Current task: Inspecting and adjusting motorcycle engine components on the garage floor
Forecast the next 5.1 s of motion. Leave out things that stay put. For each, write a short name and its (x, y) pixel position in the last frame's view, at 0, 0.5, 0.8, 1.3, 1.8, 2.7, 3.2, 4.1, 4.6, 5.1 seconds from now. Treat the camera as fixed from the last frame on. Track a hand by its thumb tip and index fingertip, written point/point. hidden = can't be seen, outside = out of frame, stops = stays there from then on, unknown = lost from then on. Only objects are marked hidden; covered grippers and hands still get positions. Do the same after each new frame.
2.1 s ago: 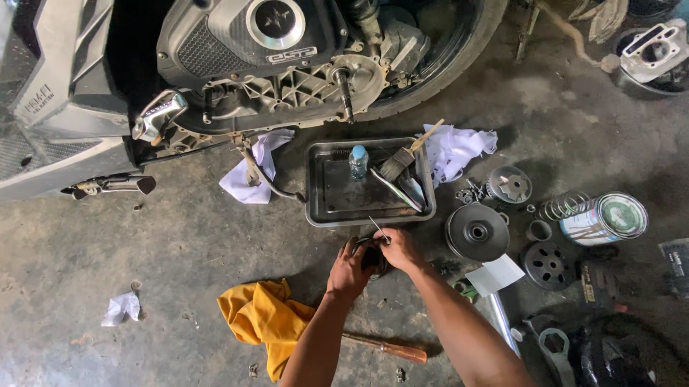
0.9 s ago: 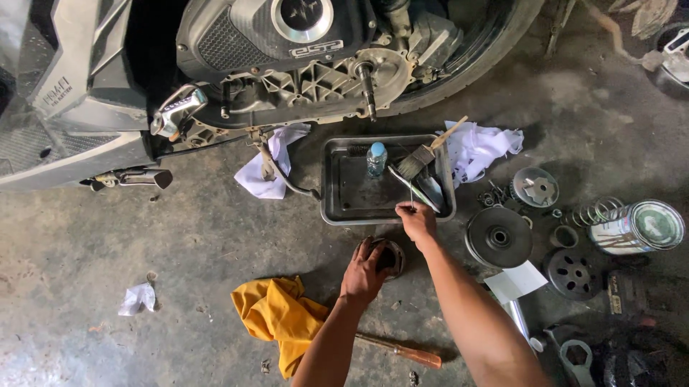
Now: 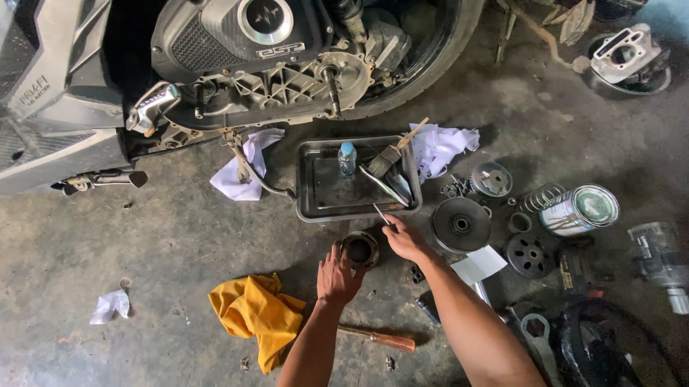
small thin screwdriver: (383, 217) (382, 236) (380, 239) (377, 238) (374, 238) (389, 249) (397, 255) (410, 232) (414, 219) (420, 209)
ring-shaped clutch shoe assembly: (360, 250) (359, 253) (357, 251) (362, 252) (363, 251) (360, 254) (362, 255) (361, 259) (354, 264) (352, 265)
left hand: (367, 267)/(348, 245) (366, 268)/(351, 245) (364, 271)/(358, 248) (371, 267)/(359, 242) (371, 267)/(360, 244) (370, 270)/(362, 243) (372, 273)/(362, 245) (372, 276)/(365, 246) (361, 284)/(360, 253) (359, 284)/(360, 255)
right hand: (384, 226)/(383, 218) (391, 244)/(385, 238) (391, 241)/(382, 240) (386, 239)/(380, 239) (383, 238)/(378, 239) (375, 233)/(377, 232) (404, 262)/(405, 258) (409, 240)/(412, 240) (415, 226)/(417, 224) (418, 214)/(419, 210)

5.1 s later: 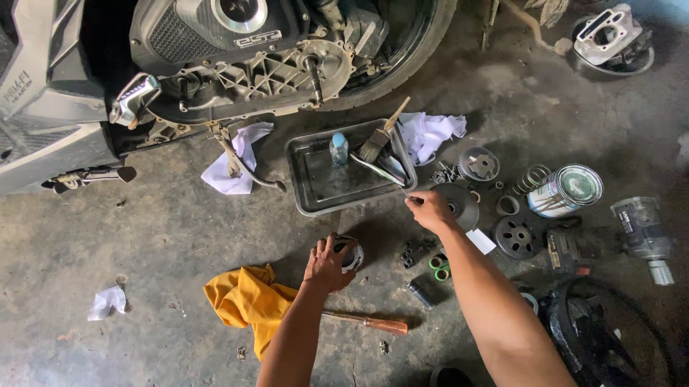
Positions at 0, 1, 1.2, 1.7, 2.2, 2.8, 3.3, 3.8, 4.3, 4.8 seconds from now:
small thin screwdriver: (410, 198) (455, 189) (463, 188) (456, 186) (455, 187) (446, 185) (431, 184) (429, 185) (438, 182) (438, 183)
metal tray with bottle and brushes: (350, 167) (351, 167) (351, 167) (351, 167) (349, 162) (345, 151) (340, 146) (340, 146) (340, 152) (343, 165)
left hand: (351, 273)/(351, 245) (313, 238)/(315, 231) (320, 235)/(317, 230) (310, 218)/(304, 219) (305, 203)/(302, 206) (295, 190)/(294, 191) (293, 181)/(293, 182) (292, 181)/(291, 182) (291, 192)/(290, 193) (303, 214)/(292, 208)
right hand: (407, 202)/(409, 198) (454, 196)/(456, 194) (463, 197)/(462, 198) (452, 194)/(456, 194) (451, 194)/(454, 195) (440, 194)/(444, 194) (426, 193)/(430, 195) (424, 194)/(427, 195) (431, 191)/(434, 191) (433, 191)/(434, 192)

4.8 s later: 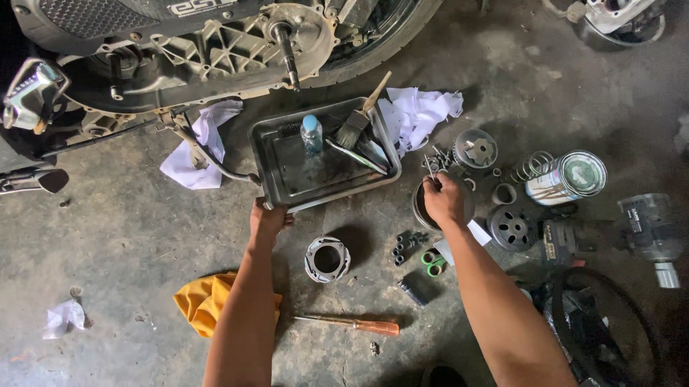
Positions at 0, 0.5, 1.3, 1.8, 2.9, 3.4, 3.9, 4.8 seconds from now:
small thin screwdriver: (432, 172) (457, 180) (474, 198) (516, 202) (471, 201) (486, 204) (461, 206) (382, 180)
round dark metal pulley: (436, 203) (436, 203) (439, 201) (477, 185) (429, 198) (432, 203) stops
left hand: (282, 207)/(269, 200) (281, 213)/(271, 209) (276, 206)/(266, 200) (287, 197)/(281, 193) (311, 204)/(311, 201) (333, 204)/(332, 200) (319, 207)/(317, 202) (301, 222)/(299, 216)
right hand: (426, 181)/(428, 181) (449, 191)/(461, 185) (462, 201)/(463, 210) (502, 192)/(494, 206) (452, 197)/(447, 206) (479, 207)/(477, 211) (457, 217)/(459, 213) (384, 185)/(379, 181)

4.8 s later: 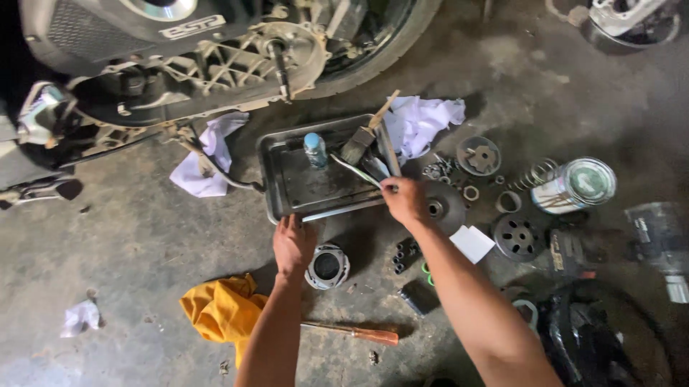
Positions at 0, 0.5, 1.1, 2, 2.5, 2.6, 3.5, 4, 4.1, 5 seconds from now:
small thin screwdriver: (385, 185) (357, 181) (359, 197) (356, 228) (357, 233) (356, 236) (355, 235) (357, 235) (357, 235) (348, 229)
ring-shaped clutch shoe assembly: (326, 266) (326, 266) (329, 264) (331, 257) (332, 257) (333, 257) stops
left hand: (305, 226)/(304, 221) (300, 243)/(299, 236) (333, 293)/(327, 242) (338, 281)/(323, 240) (345, 273)/(325, 242) (343, 272)/(331, 242) (348, 272)/(338, 241) stops
right hand: (387, 190)/(382, 186) (357, 195)/(353, 191) (362, 216)/(362, 207) (363, 228)/(365, 231) (366, 228)/(364, 234) (365, 231)/(361, 235) (362, 229)/(360, 235) (364, 229)/(361, 235) (364, 229)/(361, 235) (363, 229)/(364, 222)

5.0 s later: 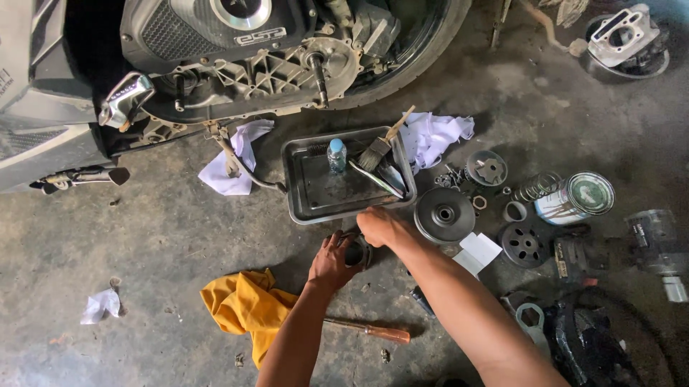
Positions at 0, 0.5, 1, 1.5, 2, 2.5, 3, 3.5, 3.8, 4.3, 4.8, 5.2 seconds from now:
small thin screwdriver: (356, 233) hidden hidden hidden hidden (367, 238) (365, 239) (366, 238) (366, 238) (367, 237) (371, 238) (376, 234)
left hand: (361, 268)/(354, 236) (360, 270)/(354, 238) (360, 274)/(357, 242) (359, 273)/(357, 242) (358, 269)/(355, 237) (356, 269)/(353, 235) (357, 269)/(353, 236) (356, 268)/(355, 235) (357, 268)/(355, 235) (357, 268)/(355, 234) (359, 267)/(351, 232) (354, 255)/(354, 239)
right hand: (371, 233)/(372, 227) (361, 236)/(367, 237) (367, 242)/(368, 235) (368, 247)/(367, 238) (368, 245)/(373, 239) (369, 244)/(375, 243) (368, 242)/(371, 239) (365, 245)/(368, 242) (374, 240)/(370, 238) (371, 244)/(371, 244) (378, 245)/(374, 238) (386, 245)/(380, 237)

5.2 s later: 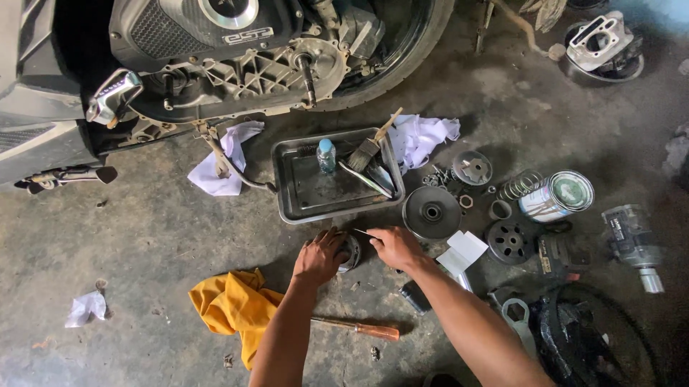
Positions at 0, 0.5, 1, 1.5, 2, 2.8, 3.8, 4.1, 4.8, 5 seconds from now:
small thin screwdriver: (366, 233) (367, 235) (369, 234) (371, 230) (382, 229) (373, 235) (370, 247) (372, 243) (369, 247) (367, 249)
ring-shaped clutch shoe assembly: (343, 253) (344, 252) (342, 252) (342, 252) (342, 252) (347, 247) (340, 243) (339, 238) stops
left hand: (345, 255)/(344, 238) (335, 250)/(343, 240) (344, 241)/(347, 239) (333, 226)/(332, 224) (340, 204)/(340, 202) (353, 258)/(337, 238) (345, 262)/(336, 225) (340, 258)/(339, 220) stops
right hand: (375, 243)/(369, 237) (375, 243)/(370, 237) (374, 244)/(371, 238) (374, 237)/(372, 232) (384, 237)/(382, 231) (376, 244)/(375, 238) (374, 256)/(374, 250) (377, 251)/(377, 250) (369, 251)/(373, 256) (365, 252)/(369, 266)

